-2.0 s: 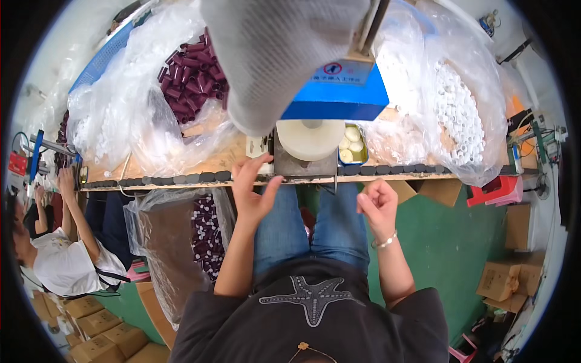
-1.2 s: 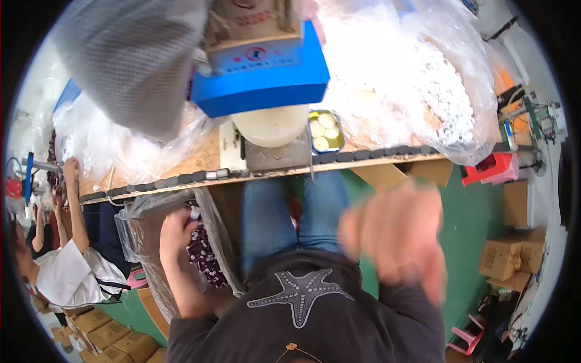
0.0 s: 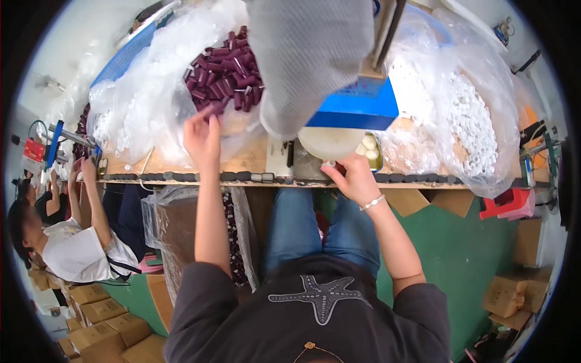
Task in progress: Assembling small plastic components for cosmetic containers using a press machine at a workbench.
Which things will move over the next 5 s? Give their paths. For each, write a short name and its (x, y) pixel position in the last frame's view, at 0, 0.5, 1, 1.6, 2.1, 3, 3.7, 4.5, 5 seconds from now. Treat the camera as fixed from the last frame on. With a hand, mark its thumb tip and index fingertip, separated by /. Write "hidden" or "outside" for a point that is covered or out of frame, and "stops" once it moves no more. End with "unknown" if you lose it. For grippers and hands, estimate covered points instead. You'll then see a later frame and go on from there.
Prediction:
purple plastic tube: (213, 111) (270, 173) (302, 165) (311, 172) (316, 172) (316, 169) hidden hidden hidden
left hand: (220, 117)/(213, 112) (270, 189)/(269, 160) (304, 175)/(303, 156) (326, 174)/(324, 163) (328, 173)/(327, 157) (328, 169)/(328, 155) (319, 184)/(308, 161) (227, 232)/(221, 228) (248, 117)/(238, 112)
right hand: (329, 170)/(331, 165) (330, 172)/(333, 161) (345, 226)/(344, 220) (464, 151)/(466, 147) (458, 144)/(460, 143) (350, 157)/(354, 144) (368, 190)/(377, 167) (420, 118)/(422, 112) (368, 151)/(369, 144)

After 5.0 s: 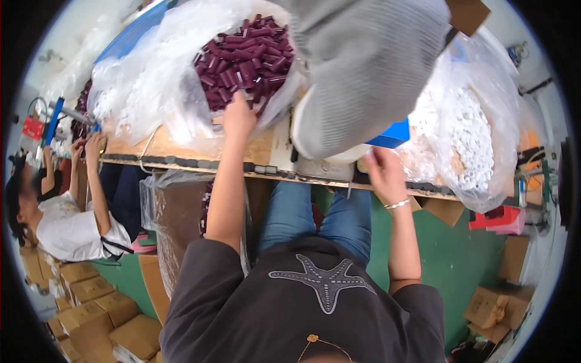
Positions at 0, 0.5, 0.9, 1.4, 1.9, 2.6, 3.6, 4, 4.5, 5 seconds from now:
purple plastic tube: hidden (278, 153) (304, 170) (320, 171) (315, 168) stops
small white plastic cap: hidden hidden hidden hidden hidden hidden hidden (383, 156) (347, 166) (327, 165)
left hand: (253, 108)/(243, 103) (288, 162)/(280, 145) (308, 170)/(309, 153) (333, 169)/(331, 156) (330, 170)/(324, 158) (327, 169)/(323, 161) (328, 171)/(325, 160) (328, 170)/(325, 159) stops
right hand: (369, 155)/(371, 149) (325, 173)/(328, 160) (341, 182)/(348, 172) (363, 195)/(366, 186) (397, 189)/(400, 183) (453, 157)/(462, 153) (458, 162)/(463, 161) (387, 160)/(390, 159) (355, 162)/(358, 155) (326, 171)/(335, 167)

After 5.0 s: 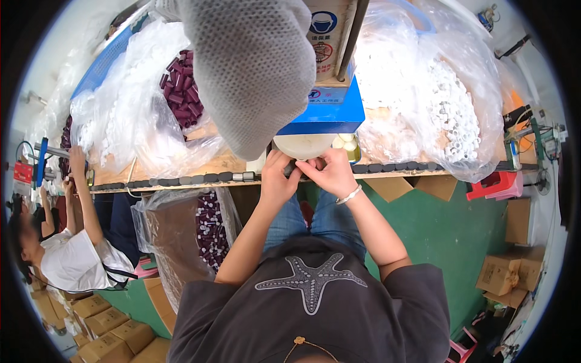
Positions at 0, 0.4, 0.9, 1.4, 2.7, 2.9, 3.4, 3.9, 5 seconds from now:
left hand: (301, 168)/(300, 153) (280, 177)/(271, 159) (298, 165)/(293, 153) (209, 183)/(202, 176) (298, 168)/(298, 151) (297, 169)/(302, 157) stops
right hand: (301, 168)/(309, 163) (376, 157)/(379, 148) (391, 103)/(395, 101) (387, 119)/(388, 114) (350, 181)/(352, 168) (354, 182)/(356, 171) (380, 169)/(381, 162) (433, 136)/(438, 135) (435, 137)/(439, 132)

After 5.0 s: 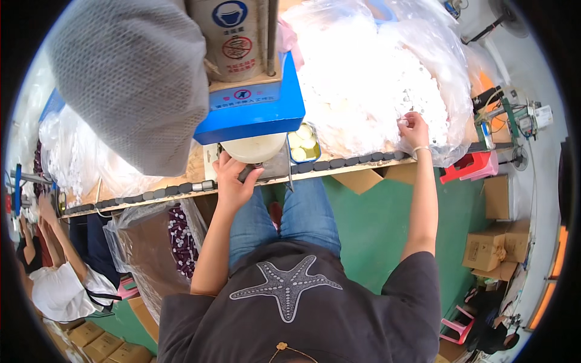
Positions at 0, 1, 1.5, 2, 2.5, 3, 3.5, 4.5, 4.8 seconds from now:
small white plastic cap: (403, 122) hidden hidden hidden (259, 165) hidden hidden hidden hidden
left hand: (259, 171)/(258, 161) (264, 172)/(260, 159) (263, 172)/(259, 158) (263, 170)/(259, 156) (261, 172)/(261, 158) (245, 183)/(233, 165) (255, 164)/(248, 150) (180, 115)/(173, 108) (168, 127)/(161, 118)
right hand: (400, 124)/(404, 119) (314, 143)/(315, 139) (317, 132)/(319, 133) (291, 150)/(290, 146) (262, 168)/(263, 159) (346, 110)/(345, 104) (333, 105)/(332, 99) (262, 170)/(268, 165) (258, 168)/(262, 163)

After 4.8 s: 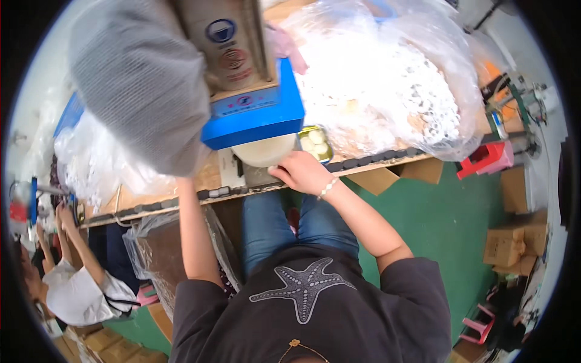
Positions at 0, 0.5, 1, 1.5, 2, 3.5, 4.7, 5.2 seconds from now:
purple plastic tube: hidden (202, 147) (197, 146) (201, 151) (191, 157) (243, 169) (268, 174) (269, 176)
small white plastic cap: hidden hidden hidden hidden hidden (326, 145) hidden (277, 168)
left hand: (185, 136)/(177, 128) (207, 157)/(193, 147) (206, 151)/(189, 143) (209, 157)/(194, 148) (205, 157)/(191, 148) (249, 181)/(242, 163) (277, 178)/(277, 162) (274, 177)/(274, 164)
right hand: (274, 173)/(278, 168) (279, 166)/(279, 157) (282, 183)/(278, 188) (288, 167)/(280, 175) (295, 201)/(295, 208) (331, 150)/(332, 143) (289, 160)/(291, 139) (278, 172)/(283, 166)

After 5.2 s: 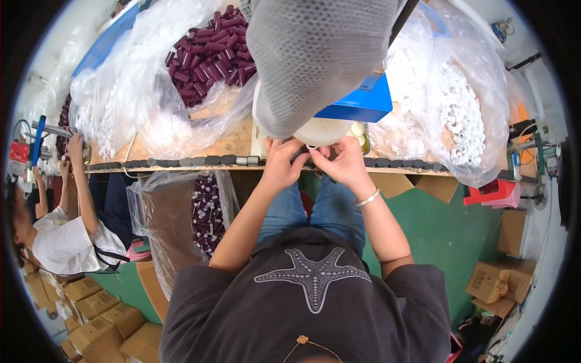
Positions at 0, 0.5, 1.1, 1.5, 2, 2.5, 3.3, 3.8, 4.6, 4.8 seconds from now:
purple plastic tube: hidden hidden hidden hidden hidden hidden (215, 92) (266, 132) (295, 155) (299, 151)
left hand: (305, 156)/(308, 143) (287, 166)/(282, 146) (307, 149)/(301, 136) (196, 223)/(187, 221) (208, 199)/(205, 187) (176, 102)/(177, 95) (221, 96)/(214, 85) (269, 140)/(264, 123) (308, 158)/(308, 143) (312, 157)/(309, 138)
right hand: (313, 153)/(319, 147) (387, 144)/(391, 134) (383, 110)/(381, 108) (391, 125)/(391, 118) (405, 194)/(406, 193) (379, 102)/(382, 100) (312, 155)/(314, 151) (310, 155)/(312, 148) (441, 142)/(443, 138) (457, 144)/(458, 138)

